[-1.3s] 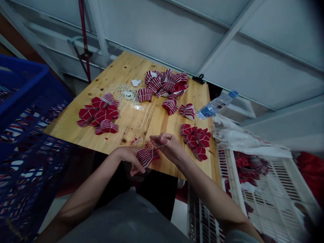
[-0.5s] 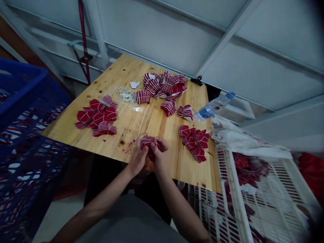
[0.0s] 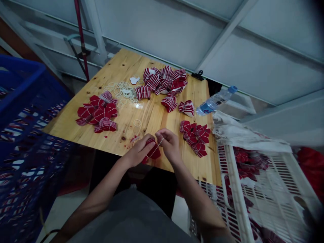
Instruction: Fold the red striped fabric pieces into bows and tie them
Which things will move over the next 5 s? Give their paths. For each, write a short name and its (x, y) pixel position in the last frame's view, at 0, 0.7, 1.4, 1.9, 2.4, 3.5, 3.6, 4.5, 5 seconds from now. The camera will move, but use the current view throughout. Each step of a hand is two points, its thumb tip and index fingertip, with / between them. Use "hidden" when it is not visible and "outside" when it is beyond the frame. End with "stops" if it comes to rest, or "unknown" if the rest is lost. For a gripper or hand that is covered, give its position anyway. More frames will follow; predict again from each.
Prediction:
red striped fabric bundle tied with a band: (151, 150) (146, 156) (150, 152) (153, 140) (169, 134) (189, 140) stops
stack of red and white fabric pieces: (186, 109) (186, 109) (186, 109) (186, 109) (186, 109) (186, 109) (186, 109) (182, 116) (151, 127)
left hand: (153, 142)/(154, 144) (150, 152)/(152, 151) (143, 154)/(150, 138) (149, 128)/(152, 132) (176, 138)/(170, 133) (187, 137)/(184, 136) (178, 135)/(176, 134) (155, 129)/(153, 123) (157, 128)/(150, 119)
right hand: (156, 134)/(156, 137) (153, 147)/(152, 136) (147, 155)/(149, 153) (161, 138)/(161, 140) (185, 135)/(171, 132) (204, 152)/(199, 159) (197, 156)/(195, 164) (181, 125)/(184, 104) (157, 139)/(159, 123)

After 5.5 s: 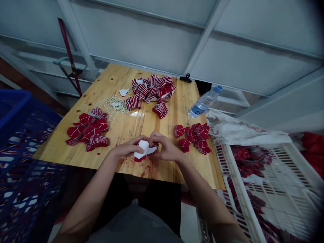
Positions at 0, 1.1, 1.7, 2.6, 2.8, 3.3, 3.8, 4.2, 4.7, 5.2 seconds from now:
stack of red and white fabric pieces: (144, 150) (141, 138) (143, 127) (137, 124) (137, 124) (140, 126) (139, 125) (138, 124) (141, 122) (144, 121)
left hand: (143, 152)/(150, 143) (147, 144)/(142, 136) (145, 132)/(142, 126) (140, 129)/(141, 125) (140, 128)/(140, 125) (139, 132)/(139, 113) (138, 133)/(138, 115) (139, 126)/(140, 119) (141, 124)/(141, 119) unknown
right hand: (148, 156)/(151, 150) (145, 137)/(144, 138) (144, 124)/(143, 123) (140, 123)/(140, 119) (139, 128)/(142, 124) (135, 120)/(140, 119) (134, 112)/(134, 112) (147, 120)/(150, 122) (151, 115)/(152, 116) (150, 127)/(149, 128)

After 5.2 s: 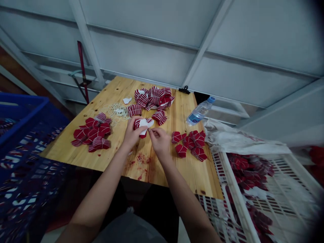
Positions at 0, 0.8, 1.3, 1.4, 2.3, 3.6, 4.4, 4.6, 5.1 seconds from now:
stack of red and white fabric pieces: (143, 126) (142, 137) (120, 139) (118, 142) (120, 143) (113, 154) (112, 151) (120, 150) (124, 147)
pile of plain red fabric pieces: hidden hidden hidden hidden hidden (138, 136) (130, 136) stops
right hand: (148, 131)/(147, 132) (151, 130)/(150, 130) (159, 135)/(156, 136) (152, 144)/(150, 145) (156, 135)/(157, 134) (139, 132)/(142, 131) (120, 141)/(126, 139) (122, 153)/(127, 142) (140, 140)/(143, 140)

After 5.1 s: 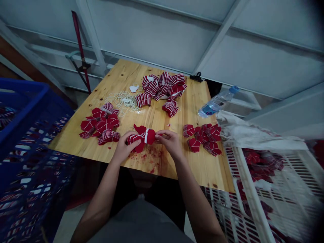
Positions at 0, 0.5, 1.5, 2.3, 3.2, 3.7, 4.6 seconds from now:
stack of red and white fabric pieces: (137, 141) (132, 142) (130, 143) (132, 143) (140, 146) (144, 147) (130, 146)
pile of plain red fabric pieces: (151, 136) (159, 134) hidden hidden (161, 131) (161, 135) hidden
left hand: (141, 140)/(138, 136) (133, 140)/(130, 138) (132, 138)/(129, 137) (134, 141)/(130, 138) (138, 143)/(140, 139) (145, 142)/(144, 140) (132, 141)/(131, 138)
right hand: (155, 135)/(156, 134) (162, 133)/(161, 125) (139, 133)/(145, 129) (145, 139)/(148, 133) (146, 139)/(146, 139) (164, 131)/(166, 132) (138, 132)/(143, 126)

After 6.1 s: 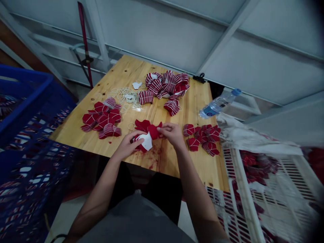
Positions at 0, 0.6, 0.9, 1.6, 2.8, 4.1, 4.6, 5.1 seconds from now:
stack of red and white fabric pieces: (143, 141) (137, 138) (133, 136) (145, 138) (152, 143) (133, 137) (142, 137) (132, 139)
left hand: (145, 139)/(146, 135) (140, 140)/(140, 131) (137, 137)/(133, 133) (148, 137)/(147, 136) (153, 142)/(153, 133) (137, 137)/(135, 130) (144, 134)/(145, 129) (136, 139)/(133, 124)
right hand: (156, 127)/(160, 129) (151, 125)/(147, 129) (142, 126)/(146, 122) (147, 143)/(149, 133) (160, 137)/(163, 137) (136, 134)/(140, 129) (161, 131)/(169, 120) (147, 125)/(151, 115)

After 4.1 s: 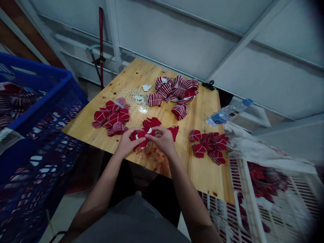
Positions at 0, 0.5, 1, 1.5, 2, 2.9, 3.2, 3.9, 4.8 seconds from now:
stack of red and white fabric pieces: (141, 138) (149, 138) (140, 140) (144, 139) (153, 138) hidden hidden hidden hidden
pile of plain red fabric pieces: (151, 124) (151, 124) (151, 124) (151, 124) (151, 124) (151, 124) (154, 126) (152, 127) (156, 115)
left hand: (145, 138)/(143, 131) (151, 136)/(152, 131) (143, 140)/(141, 125) (148, 140)/(147, 128) (152, 133)/(153, 130) (147, 126)/(146, 118) (157, 122)/(155, 113) (147, 132)/(149, 126) (150, 118)/(147, 102)
right hand: (145, 135)/(148, 130) (169, 134)/(177, 124) (155, 127)/(160, 118) (161, 134)/(164, 134) (148, 142)/(153, 139) (161, 120)/(162, 115) (176, 128)/(180, 124) (155, 128)/(154, 123) (156, 115)/(157, 111)

